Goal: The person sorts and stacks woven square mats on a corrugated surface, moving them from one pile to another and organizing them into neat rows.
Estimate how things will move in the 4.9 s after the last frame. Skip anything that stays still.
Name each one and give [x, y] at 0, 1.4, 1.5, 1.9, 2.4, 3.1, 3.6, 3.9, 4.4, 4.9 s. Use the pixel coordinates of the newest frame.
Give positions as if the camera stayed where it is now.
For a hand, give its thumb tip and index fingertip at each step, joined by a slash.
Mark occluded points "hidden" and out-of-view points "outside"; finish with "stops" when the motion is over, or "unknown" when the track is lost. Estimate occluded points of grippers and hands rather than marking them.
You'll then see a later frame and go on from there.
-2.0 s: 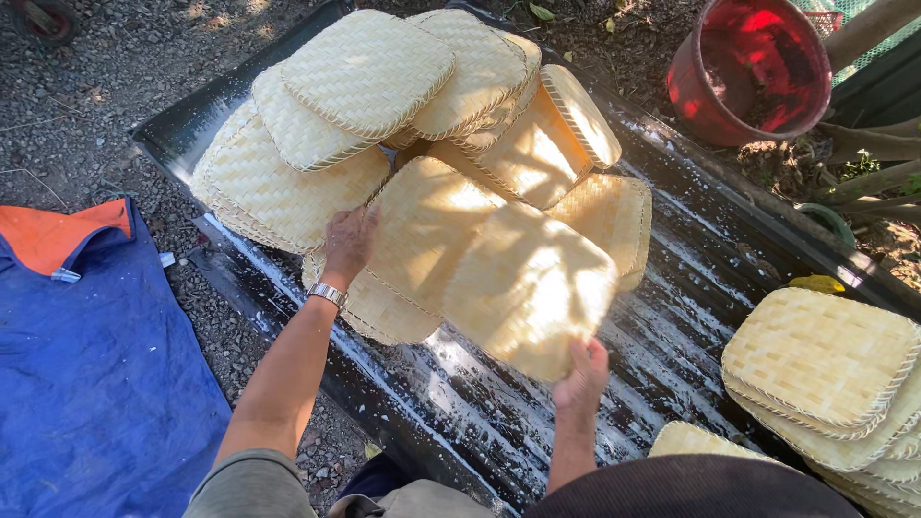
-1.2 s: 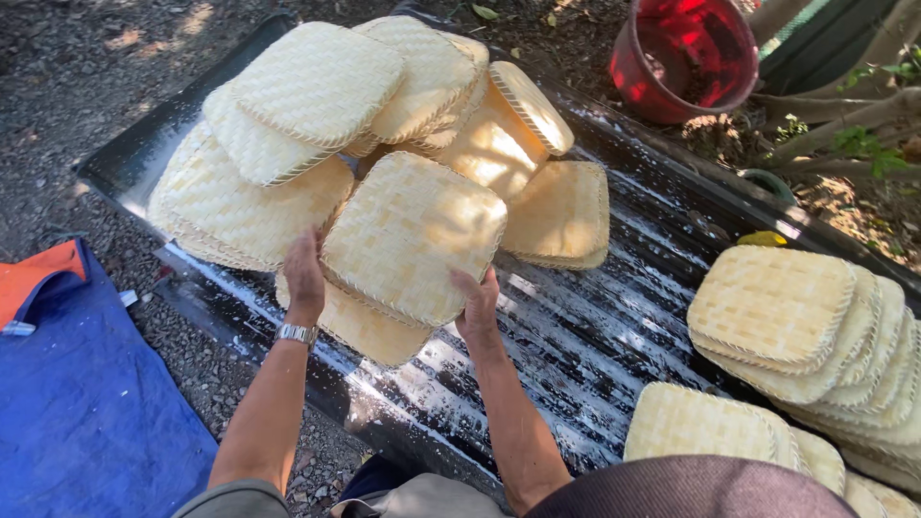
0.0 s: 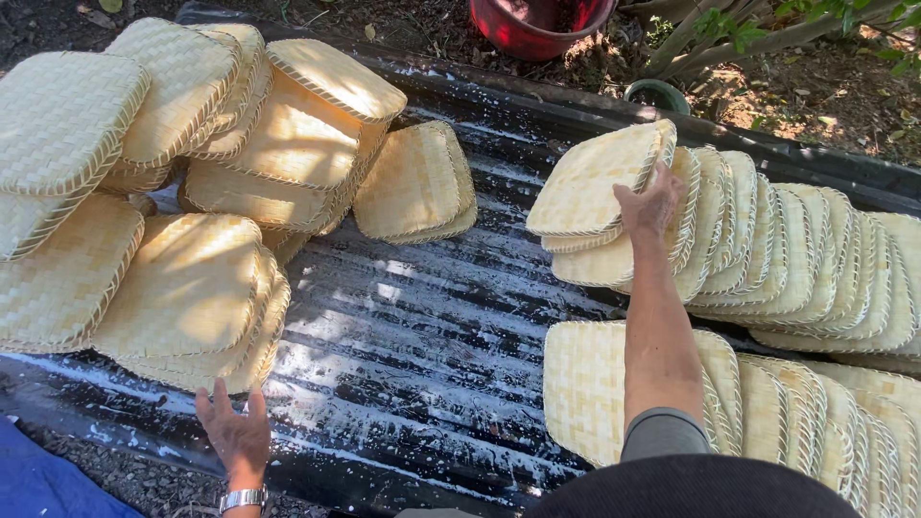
woven square bamboo mat: [590, 237] [638, 165] [638, 165] hidden hidden hidden hidden hidden hidden hidden
small stack of woven mats: [414, 183] [409, 185] [411, 177] [550, 177] [555, 192] [575, 195] stops
stack of woven mats: [184, 288] [184, 288] [184, 288] [184, 288] [184, 288] [203, 309] [180, 316] [245, 338] [420, 351] [532, 372]
left hand: [258, 389]/[216, 382] [257, 403]/[223, 396] [258, 399]/[228, 392] [257, 397]/[255, 386] [254, 415]/[249, 399] [143, 354]/[99, 375] [144, 351]/[124, 357] [220, 375]/[209, 374] [402, 378]/[393, 369] [488, 404]/[497, 380]
right hand: [616, 190]/[659, 162] [422, 188]/[454, 187] [419, 188]/[457, 179] [537, 199]/[585, 190] [510, 227]/[547, 208] [268, 308]/[287, 293] [222, 323]/[242, 293] [289, 350]/[318, 313] [393, 357]/[458, 305] [538, 393]/[602, 352]

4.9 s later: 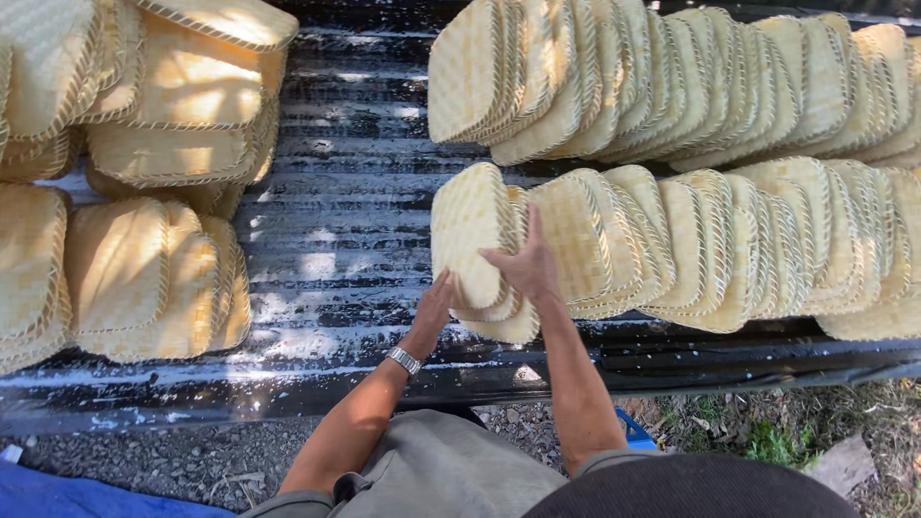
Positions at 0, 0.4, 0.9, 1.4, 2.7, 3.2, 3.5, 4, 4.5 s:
stack of woven mats: [478, 245] [534, 254] [561, 239] [562, 246] hidden hidden hidden hidden hidden
bunch of woven mats: [43, 60] [43, 60] [43, 60] [43, 60] [43, 60] [80, 133] [88, 144] [98, 142] [107, 147]
left hand: [453, 296]/[455, 273] [548, 308]/[513, 274] [588, 323]/[546, 255] [572, 315]/[535, 252] outside outside outside outside outside
right hand: [485, 255]/[534, 204] [591, 237]/[626, 213] [600, 183]/[614, 176] [610, 180]/[629, 172] [130, 150]/[173, 147] [121, 125]/[147, 139] [119, 135]/[144, 139] [172, 111]/[197, 108] [156, 106]/[187, 111]

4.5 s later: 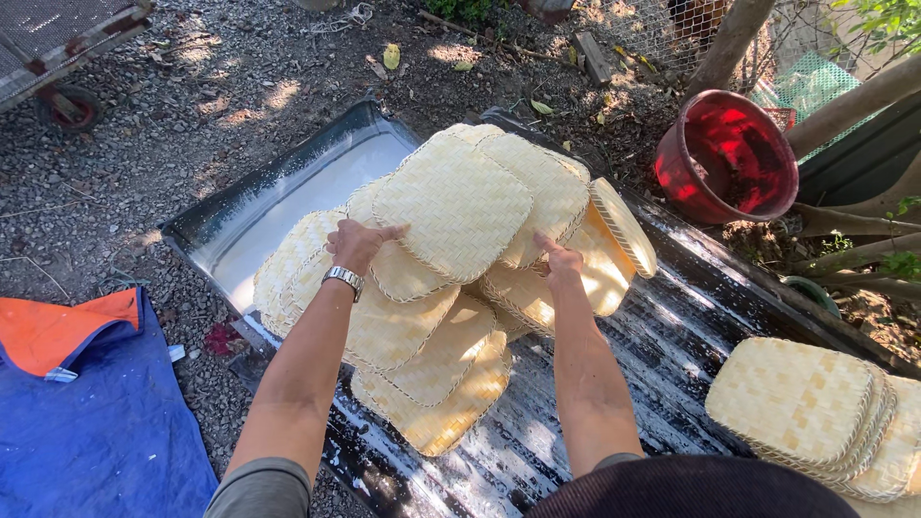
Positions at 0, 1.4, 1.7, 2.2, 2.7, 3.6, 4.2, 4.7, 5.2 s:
bunch of woven mats: [453, 210] [510, 348] [503, 395] [519, 454] [496, 425] [577, 475] [595, 480] outside outside
left hand: [407, 231]/[347, 228] [447, 415]/[427, 385] [469, 398]/[447, 371] [492, 476]/[477, 422] [464, 471]/[457, 430] outside/[592, 491] outside/[626, 502] outside outside
right hand: [537, 234]/[544, 244] [547, 476]/[551, 428] [597, 491]/[561, 465] outside outside/[541, 483] outside/[608, 487] outside outside outside

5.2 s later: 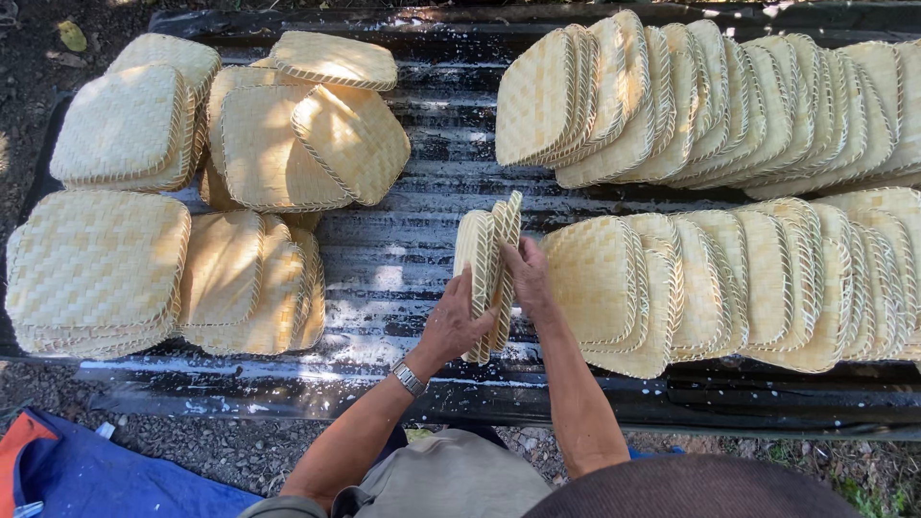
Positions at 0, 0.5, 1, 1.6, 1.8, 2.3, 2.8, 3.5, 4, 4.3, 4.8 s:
bunch of woven mats: [486, 276] [492, 278] [496, 276] [498, 278] [501, 273] [502, 262] [502, 268] [487, 273] [487, 240] [504, 136] [524, 85]
pair of woven mats: hidden hidden hidden hidden hidden hidden hidden hidden hidden [483, 129] [432, 102]
left hand: [496, 312]/[467, 266] [494, 295]/[478, 271] [506, 308]/[472, 269] [493, 303]/[470, 261] [497, 302]/[475, 256] [482, 287]/[463, 253] [466, 293]/[448, 262] [468, 297]/[473, 271] [482, 268]/[469, 248] [455, 223]/[438, 200] [392, 328]/[386, 321]
right hand: [505, 246]/[503, 240] [520, 278]/[538, 263] [519, 215]/[550, 203] [524, 228]/[529, 210] [525, 225]/[530, 204] [523, 222]/[526, 203] [540, 219]/[549, 206] [475, 278]/[541, 254] [491, 267]/[533, 219] [515, 152]/[562, 117] [504, 128]/[533, 103]

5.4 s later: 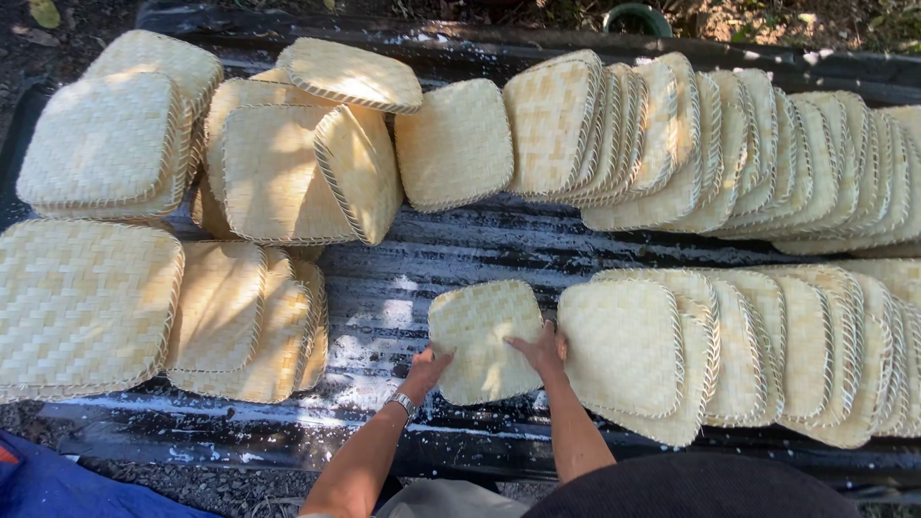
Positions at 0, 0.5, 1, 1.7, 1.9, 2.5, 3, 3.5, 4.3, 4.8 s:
small woven square mat: [486, 341] [612, 341] [617, 316] stops
pair of woven mats: [453, 144] [453, 144] [453, 144] [445, 137] [450, 136] [470, 115] [483, 109] [487, 145] [495, 138] [495, 138]
woven bamboo tray mat: [350, 73] [350, 73] [350, 73] [350, 73] [350, 73] [350, 73] [350, 73] [350, 73] [366, 60] [393, 110]
left hand: [455, 349]/[450, 341] [445, 364]/[439, 354] [377, 403]/[376, 412] [368, 290]/[354, 272] [370, 288]/[358, 276] [365, 341]/[358, 332] [359, 345]/[360, 340] [364, 340]/[357, 337] [357, 209]/[322, 186] [319, 157]/[317, 146]
right hand: [511, 340]/[544, 324] [639, 352]/[667, 354] [612, 349]/[647, 333] [477, 181]/[482, 184] [474, 169]/[485, 165] [478, 162]/[515, 153] [483, 148]/[520, 148] [478, 189]/[519, 186] [431, 80]/[424, 87] [446, 175]/[436, 167]

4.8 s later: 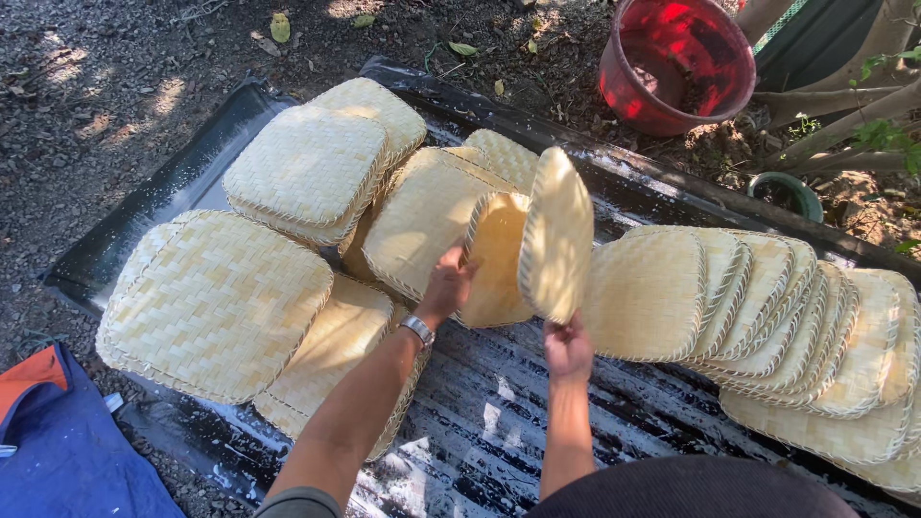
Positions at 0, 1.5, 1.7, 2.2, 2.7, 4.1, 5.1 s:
woven bamboo tray mat: [555, 235] [514, 279] [555, 332] [525, 466] [618, 502] [709, 501] [703, 517]
woven bamboo tray mat: [497, 259] [451, 267] [470, 299] [501, 419] outside outside outside
left hand: [475, 262]/[474, 248] [461, 282]/[412, 251] [451, 362]/[449, 303] [460, 465]/[452, 380] [552, 482]/[531, 428] [615, 495]/[595, 479] outside/[706, 492]
right hand: [578, 310]/[569, 297] [545, 315]/[548, 295] [587, 372]/[597, 345] outside/[588, 442] outside outside outside

